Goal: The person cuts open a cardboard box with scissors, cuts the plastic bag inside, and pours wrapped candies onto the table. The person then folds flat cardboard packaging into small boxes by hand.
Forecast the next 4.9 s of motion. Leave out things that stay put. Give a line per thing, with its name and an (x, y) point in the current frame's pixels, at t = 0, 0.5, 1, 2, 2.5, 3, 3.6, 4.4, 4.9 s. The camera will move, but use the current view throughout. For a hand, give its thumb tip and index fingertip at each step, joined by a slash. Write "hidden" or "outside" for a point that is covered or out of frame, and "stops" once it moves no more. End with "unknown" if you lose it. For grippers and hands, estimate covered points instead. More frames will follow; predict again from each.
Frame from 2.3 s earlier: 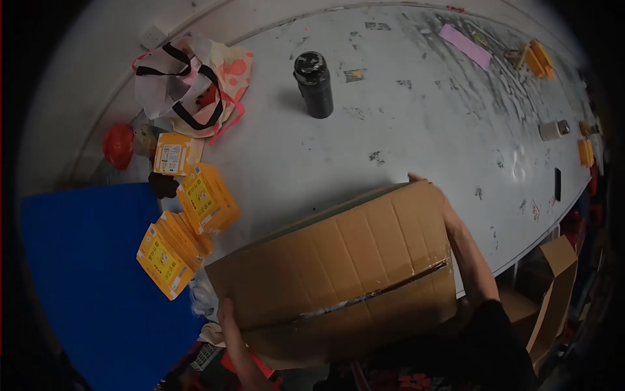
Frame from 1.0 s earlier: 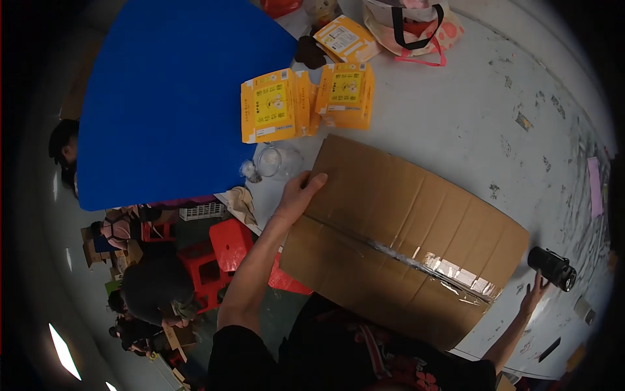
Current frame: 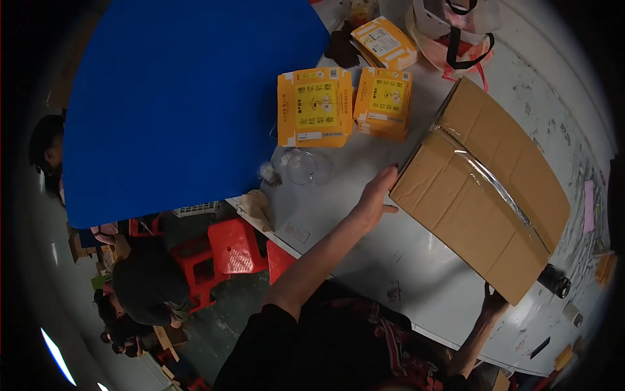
stack of flat yellow cartons: (312, 106) (313, 107) (304, 112) (350, 291) (339, 254) (334, 241) stops
red-handled scissors: hidden hidden hidden (284, 192) (284, 192) (284, 192) (284, 192) (267, 231) (434, 263)
left hand: (394, 172)/(395, 167) (290, 122)/(285, 115) (283, 128)/(280, 111) (334, 309)/(329, 271) (317, 266)/(318, 243) (305, 278)/(315, 257) (267, 175)/(270, 173) (257, 216)/(258, 218) (404, 233)/(407, 227)
right hand: (515, 290)/(511, 279) (336, 164)/(352, 145) (317, 135)/(332, 120) (358, 291)/(356, 287) (420, 296)/(419, 291) (314, 281)/(311, 278) (314, 267)/(317, 256) (343, 280)/(344, 267) (429, 264)/(431, 238)

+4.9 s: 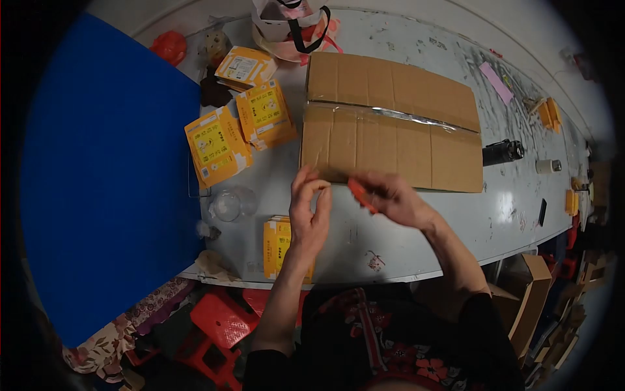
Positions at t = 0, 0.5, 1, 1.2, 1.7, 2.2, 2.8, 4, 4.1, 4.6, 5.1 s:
large brown cardboard box with green stripes: (393, 122) (393, 122) (386, 137) (385, 136) (392, 144) (409, 144) (414, 138) (409, 146) (407, 147) (408, 156) (392, 171)
red-handled scissors: (359, 193) (323, 103) (482, 129) (461, 116) (476, 107) (500, 160) (488, 141) (513, 171) (513, 171) (521, 206) (478, 251)
clear plastic bag of wrapped candies: hidden hidden hidden hidden (413, 137) (413, 137) (413, 137) (413, 137) (413, 137) (405, 179) (411, 177)
left hand: (326, 192)/(325, 186) (344, 167)/(339, 145) (395, 127)/(382, 113) (404, 130)/(383, 119) (421, 152)/(410, 136) (427, 164)/(428, 144) (425, 156)/(423, 139) (469, 162)/(468, 140) (472, 150)/(455, 150) (430, 138)/(416, 127) (433, 187)/(429, 181)
right hand: (360, 198)/(348, 179) (341, 112)/(340, 110) (484, 138)/(482, 124) (459, 120)/(460, 106) (473, 107)/(468, 98) (494, 166)/(496, 152) (480, 150)/(483, 137) (497, 170)/(504, 163) (497, 169)/(504, 162) (510, 209)/(516, 209) (467, 257)/(470, 248)

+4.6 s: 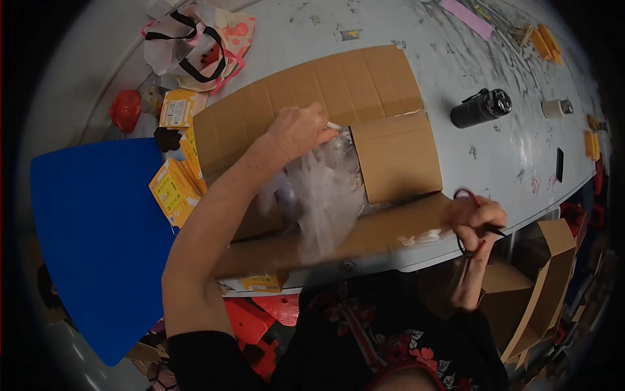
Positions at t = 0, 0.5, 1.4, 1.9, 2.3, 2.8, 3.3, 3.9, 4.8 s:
large brown cardboard box with green stripes: (322, 161) (322, 178) (306, 191) (280, 189) (280, 189) (280, 189) (273, 186) (289, 190) (315, 168)
red-handled scissors: (474, 225) (433, 265) (420, 243) (223, 199) (210, 191) (175, 125) (357, 137) (358, 134) (496, 120)
clear plastic bag of wrapped candies: (322, 191) (317, 194) (317, 194) (317, 194) (317, 194) (317, 194) (317, 194) (317, 194) (291, 189)
left hand: (335, 136)/(312, 129) (310, 221)/(303, 215) (278, 225)/(273, 195) (259, 232)/(241, 211) (256, 233)/(237, 208) (264, 224)/(255, 202) (211, 217)/(200, 194) (278, 181)/(275, 161) (123, 157)/(106, 150)
right hand: (455, 228)/(467, 225) (422, 269)/(422, 261) (405, 242)/(415, 211) (221, 199)/(230, 189) (208, 189)/(215, 182) (158, 130)/(175, 118) (339, 133)/(351, 122) (352, 142)/(353, 114) (497, 119)/(500, 100)

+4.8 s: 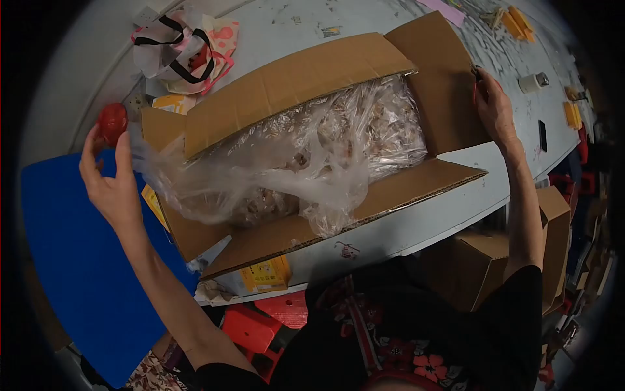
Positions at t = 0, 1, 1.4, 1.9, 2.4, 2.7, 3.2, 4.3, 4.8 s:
large brown cardboard box with green stripes: (312, 152) (284, 144) (284, 144) (284, 144) (284, 144) (284, 144) (284, 144) (292, 145) (265, 75)
red-handled scissors: (477, 88) (296, 133) (426, 82) (511, 23) (521, 148) (456, 192) (502, 151) (438, 139) (427, 75)
clear plastic bag of wrapped candies: (298, 161) (253, 141) (252, 132) (318, 104) (280, 161) (305, 188) (260, 208) (311, 187) (284, 116)
left hand: (125, 135)/(107, 130) (211, 72)/(213, 66) (161, 71)/(164, 67) (258, 115)/(248, 77) (207, 285)/(216, 277) (264, 301)/(267, 297) (221, 287)/(217, 277) (234, 211)/(203, 203) (209, 139)/(195, 136)
right hand: (477, 87)/(477, 69) (297, 152)/(281, 123) (415, 97)/(388, 57) (505, 27)/outside (495, 151)/(492, 140) (449, 199)/(441, 181) (477, 138)/(467, 98) (432, 147)/(451, 116) (412, 75)/(435, 59)

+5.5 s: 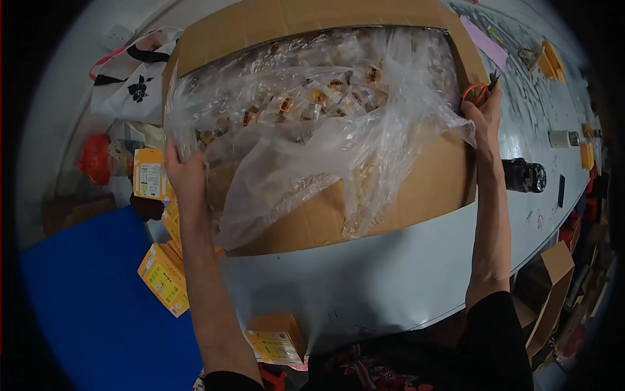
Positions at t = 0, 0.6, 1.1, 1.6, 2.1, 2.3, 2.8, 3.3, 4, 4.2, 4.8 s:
large brown cardboard box with green stripes: (327, 122) (324, 150) (342, 218) (328, 154) (343, 188) (332, 202) (346, 290) stops
red-handled scissors: (480, 91) (485, 179) (461, 203) (442, 220) (427, 233) (423, 240) (487, 266) (438, 333) (422, 379) (428, 379) (246, 349)
clear plastic bag of wrapped candies: (317, 117) (333, 195) (336, 218) (338, 234) (337, 238) (334, 233) (332, 240) stops
left hand: (197, 151)/(177, 134) (228, 230)/(198, 220) (264, 284)/(250, 269) (237, 200)/(241, 185) (265, 271)/(276, 253) (277, 271)/(275, 266) (281, 332)/(273, 320) (345, 327)/(338, 319) outside/(441, 369) outside/(442, 376) (262, 361)/(248, 352)
right hand: (465, 100)/(490, 77) (473, 174)/(510, 158) (422, 249)/(431, 236) (436, 166)/(438, 156) (425, 229)/(433, 216) (420, 241)/(426, 223) (487, 256)/(491, 238) (434, 334)/(436, 319) (431, 387)/(442, 374) (425, 387)/(438, 374) (414, 367)/(415, 356)

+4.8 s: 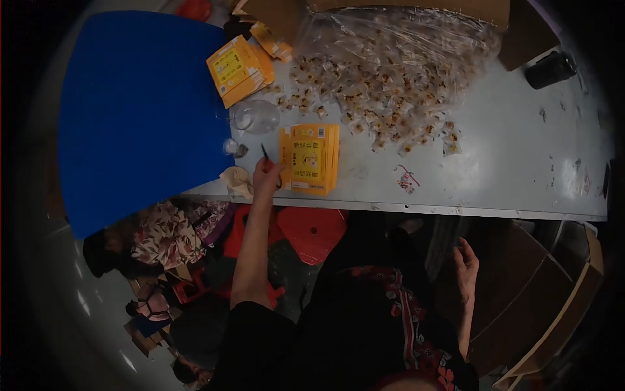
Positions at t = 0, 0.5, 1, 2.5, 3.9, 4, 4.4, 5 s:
red-handled scissors: (268, 164) (257, 157) (256, 157) (256, 157) (256, 157) (256, 157) (256, 157) hidden
red plastic stool: (312, 232) (312, 232) (312, 232) (335, 240) hidden hidden hidden hidden
left hand: (282, 162)/(270, 157) (273, 159)/(265, 150) (277, 170)/(284, 170) (378, 218)/(371, 207) (304, 215)/(296, 213) (300, 216)/(293, 213) (288, 221)/(283, 218) (324, 211)/(323, 205)
right hand: (454, 249)/(457, 237) (433, 243)/(440, 233) (430, 206)/(429, 193) (405, 195)/(395, 174) (402, 203)/(397, 186) (402, 202)/(396, 185) (402, 203)/(396, 184) (404, 198)/(404, 181)

